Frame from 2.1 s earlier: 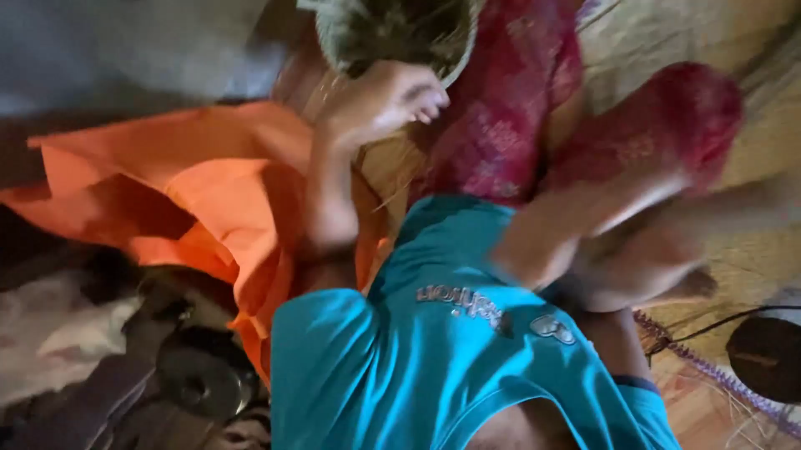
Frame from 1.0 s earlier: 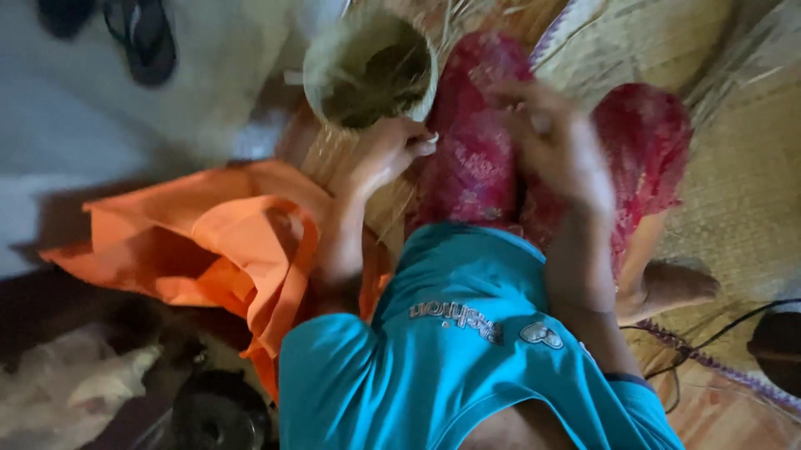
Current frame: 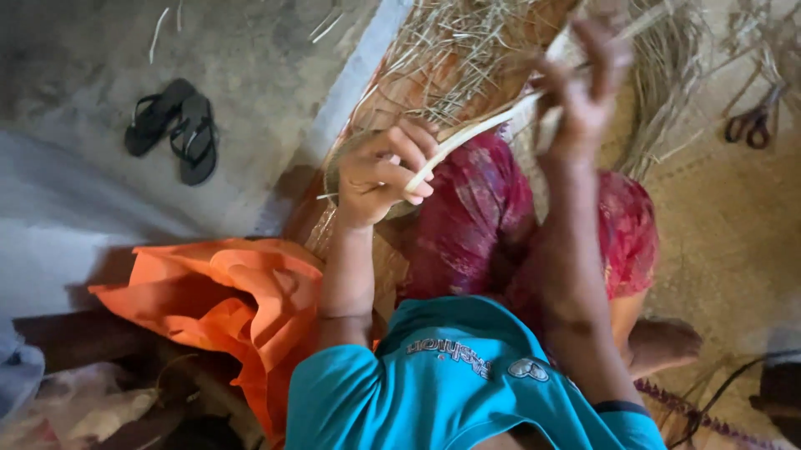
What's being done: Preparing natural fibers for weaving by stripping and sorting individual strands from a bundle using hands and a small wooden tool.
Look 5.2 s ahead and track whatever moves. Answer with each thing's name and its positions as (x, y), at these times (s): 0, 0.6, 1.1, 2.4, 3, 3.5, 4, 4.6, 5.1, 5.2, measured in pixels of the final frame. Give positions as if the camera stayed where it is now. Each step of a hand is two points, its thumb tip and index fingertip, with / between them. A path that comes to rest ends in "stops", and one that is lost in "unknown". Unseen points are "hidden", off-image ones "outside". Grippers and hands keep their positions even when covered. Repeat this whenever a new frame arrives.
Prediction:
flat wooden scraping tool: (566, 94) (614, 162) (636, 168) (566, 173) (620, 193) (665, 199) (607, 190) (578, 188) (575, 190) (587, 186)
long pale fiber strand: (488, 122) (578, 175) (584, 188) (602, 158) (529, 189) (502, 123) (568, 186) (557, 187) (548, 214) (551, 217)
left hand: (428, 194)/(432, 192) (530, 160)/(549, 136) (556, 184)/(564, 199) (547, 192)/(540, 196) (458, 205)/(466, 196) (496, 144)/(506, 144) (535, 199)/(535, 188) (556, 199)/(546, 193) (545, 222)/(534, 239) (540, 228)/(528, 248)
right hand: (523, 72)/(539, 44) (597, 135)/(595, 123) (614, 139)/(614, 129) (559, 164)/(563, 165) (619, 168)/(619, 198) (675, 172)/(674, 184) (590, 178)/(582, 168) (572, 175)/(574, 186) (574, 174)/(576, 177) (583, 173)/(589, 175)

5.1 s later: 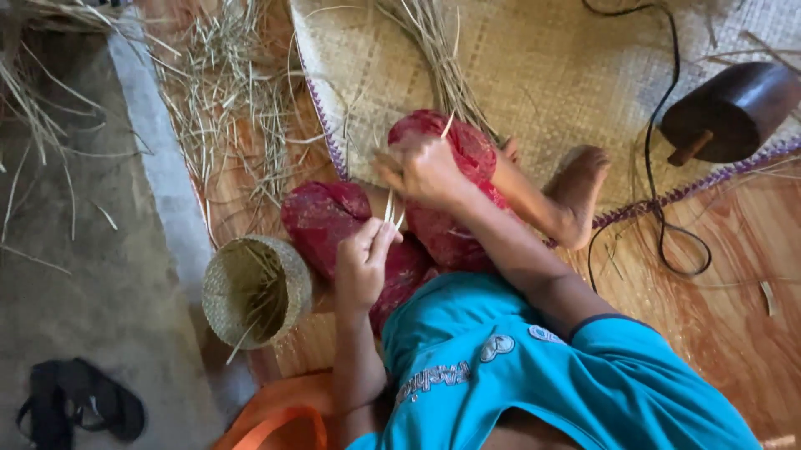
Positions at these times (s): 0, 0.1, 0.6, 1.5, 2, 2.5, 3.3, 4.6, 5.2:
flat wooden scraping tool: (394, 169) (401, 154) (457, 114) (384, 215) (397, 163) (511, 85) (401, 170) (400, 190) (444, 125)
long pale fiber strand: (392, 210) (395, 212) (341, 253) (423, 157) (397, 227) (223, 261) (369, 181) (343, 213) (409, 196)
left hand: (392, 225)/(401, 240) (389, 241)/(400, 259) (250, 388)/(253, 389) (395, 235)/(385, 237) (393, 265)/(379, 287) (224, 305)/(230, 307) (387, 205)/(389, 205) (382, 209)/(377, 208) (415, 248)/(412, 253)
right hand: (378, 162)/(386, 156) (385, 152)/(395, 143) (441, 89)/(456, 117) (370, 220)/(387, 211) (381, 157)/(388, 153) (513, 57)/(499, 51) (370, 177)/(383, 183) (375, 197)/(385, 198) (428, 114)/(427, 118)

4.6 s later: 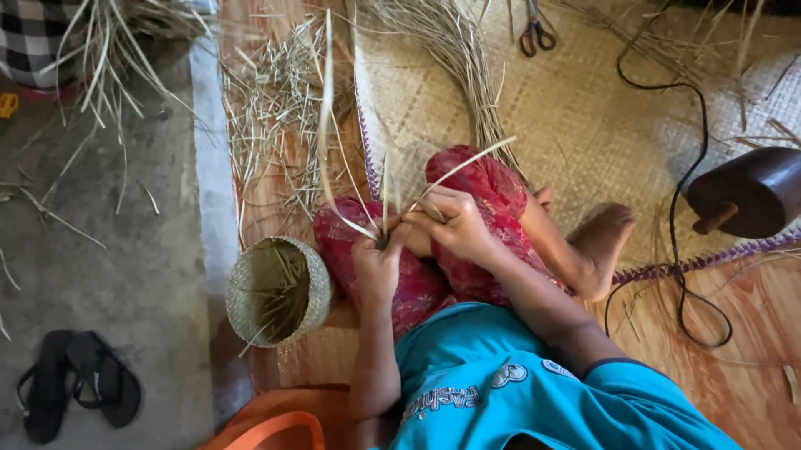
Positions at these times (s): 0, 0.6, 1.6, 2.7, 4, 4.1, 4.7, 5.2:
flat wooden scraping tool: (432, 212) (477, 161) (437, 192) (557, 138) (420, 245) (432, 247) (480, 230) (425, 204)
long pale fiber strand: (376, 228) (437, 221) (383, 227) (284, 327) (373, 219) (380, 222) (424, 217) (401, 200)
left hand: (411, 229)/(406, 228) (436, 271)/(433, 275) (419, 221)/(420, 226) (342, 311)/(348, 303) (351, 191)/(350, 193) (343, 190)/(345, 189) (310, 195)/(316, 194) (404, 210)/(404, 210)
right hand: (408, 217)/(417, 218) (464, 149)/(462, 153) (420, 193)/(422, 191) (551, 113)/(546, 120) (412, 256)/(425, 256) (421, 259)/(434, 261) (459, 246)/(475, 245) (412, 217)/(415, 217)

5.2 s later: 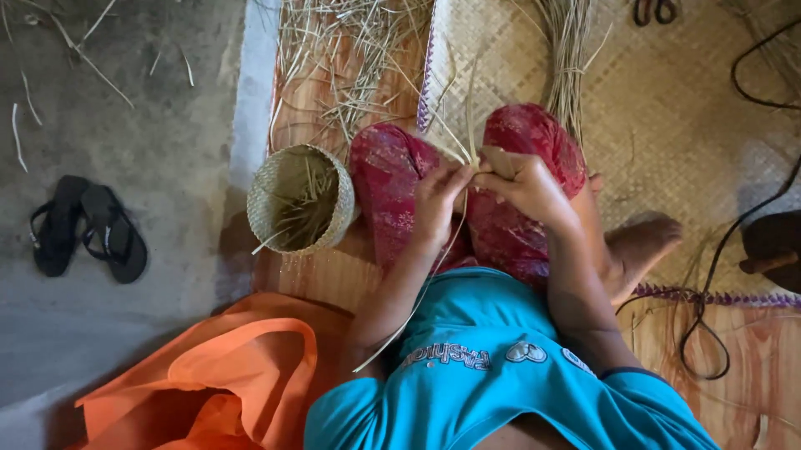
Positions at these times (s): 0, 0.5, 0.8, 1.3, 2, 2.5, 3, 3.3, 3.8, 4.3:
flat wooden scraping tool: (496, 169) (512, 161) (534, 157) (683, 160) (721, 165) (531, 173) (545, 168) (598, 141) outside (503, 166)
long pale fiber strand: (471, 156) (488, 153) (535, 123) (539, 154) (593, 161) (515, 176) (508, 198) (496, 203) (513, 178) (482, 221)
left hand: (470, 168)/(468, 168) (482, 180)/(484, 178) (463, 190)/(461, 186) (360, 196)/(363, 193) (509, 189)/(508, 185) (513, 195)/(499, 199) (501, 235)/(483, 251) (427, 270)/(422, 286) (309, 190)/(313, 199) (474, 189)/(485, 189)
right hand: (478, 178)/(480, 179) (481, 173)/(489, 167) (504, 157)/(513, 162) (685, 131)/(675, 129) (726, 126)/(713, 134) (514, 167)/(509, 161) (535, 139)/(549, 146) (607, 108)/(618, 110) outside (475, 182)/(480, 183)

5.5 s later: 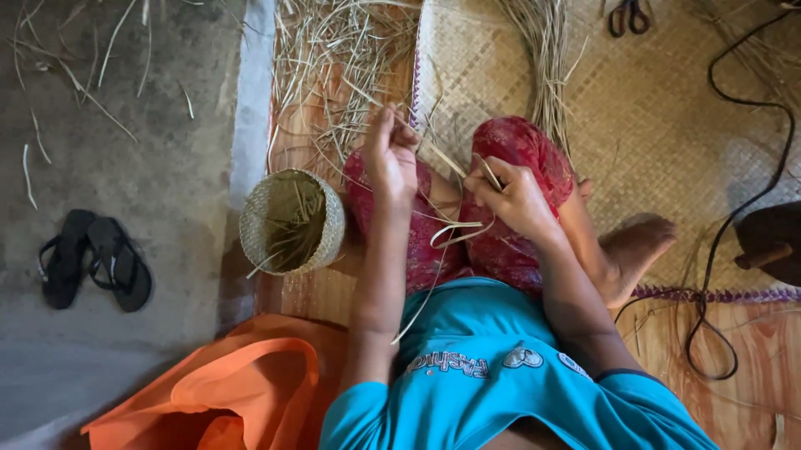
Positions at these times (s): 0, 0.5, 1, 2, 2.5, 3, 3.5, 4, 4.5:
flat wooden scraping tool: (489, 175) (483, 167) (467, 181) (486, 154) (484, 158) (479, 173) (477, 180) (479, 217) (504, 171)
long pale fiber strand: (448, 162) (446, 146) (447, 167) (454, 174) (481, 201) (495, 214) (497, 222) (503, 251) (453, 247)
left hand: (392, 109)/(398, 108) (457, 159)/(459, 156) (436, 133)/(437, 130) (447, 146)/(444, 145) (456, 152)/(455, 151) (460, 148)/(461, 141) (451, 141)/(453, 138) (430, 124)/(433, 121) (443, 131)/(440, 130)
right hand: (471, 189)/(472, 191) (467, 177)/(467, 180) (454, 196)/(462, 190) (465, 164)/(468, 169) (460, 167)/(461, 170) (470, 184)/(477, 189) (466, 196)/(474, 197) (465, 230)/(474, 233) (482, 176)/(488, 195)

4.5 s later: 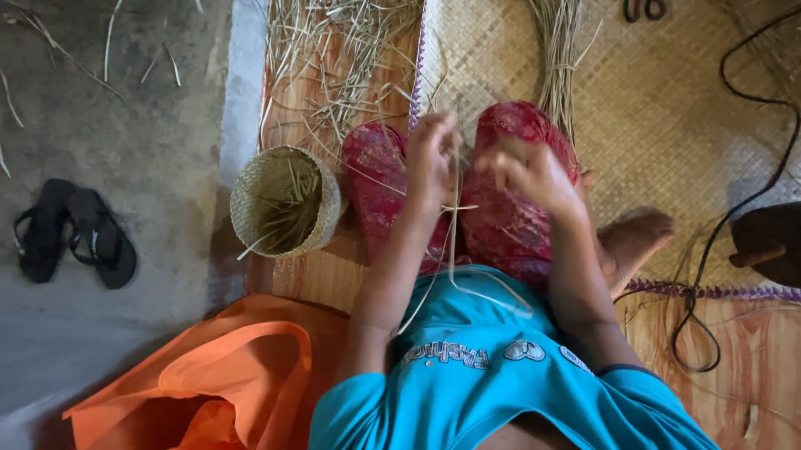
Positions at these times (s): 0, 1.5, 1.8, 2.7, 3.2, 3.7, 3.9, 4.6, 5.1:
flat wooden scraping tool: (511, 162) (467, 187) (460, 211) (486, 145) (490, 155) (476, 154) (468, 155) (510, 150) (509, 153)
long pale fiber strand: (453, 238) (489, 257) (500, 272) (437, 295) (461, 296) (472, 295) (471, 293) (472, 288) (448, 289)
left hand: (449, 117)/(446, 116) (446, 118)/(448, 113) (436, 111)/(438, 106) (458, 135)/(457, 133) (462, 146)/(457, 139) (454, 139)/(456, 137) (451, 134)/(451, 132) (484, 147)/(483, 137) (489, 164)/(488, 163)
right hand: (488, 167)/(493, 187) (456, 201)/(462, 190) (456, 227)/(453, 211) (459, 147)/(463, 149) (466, 154)/(466, 154) (461, 165)/(459, 162) (456, 167)/(457, 163) (486, 142)/(482, 138) (493, 136)/(491, 142)

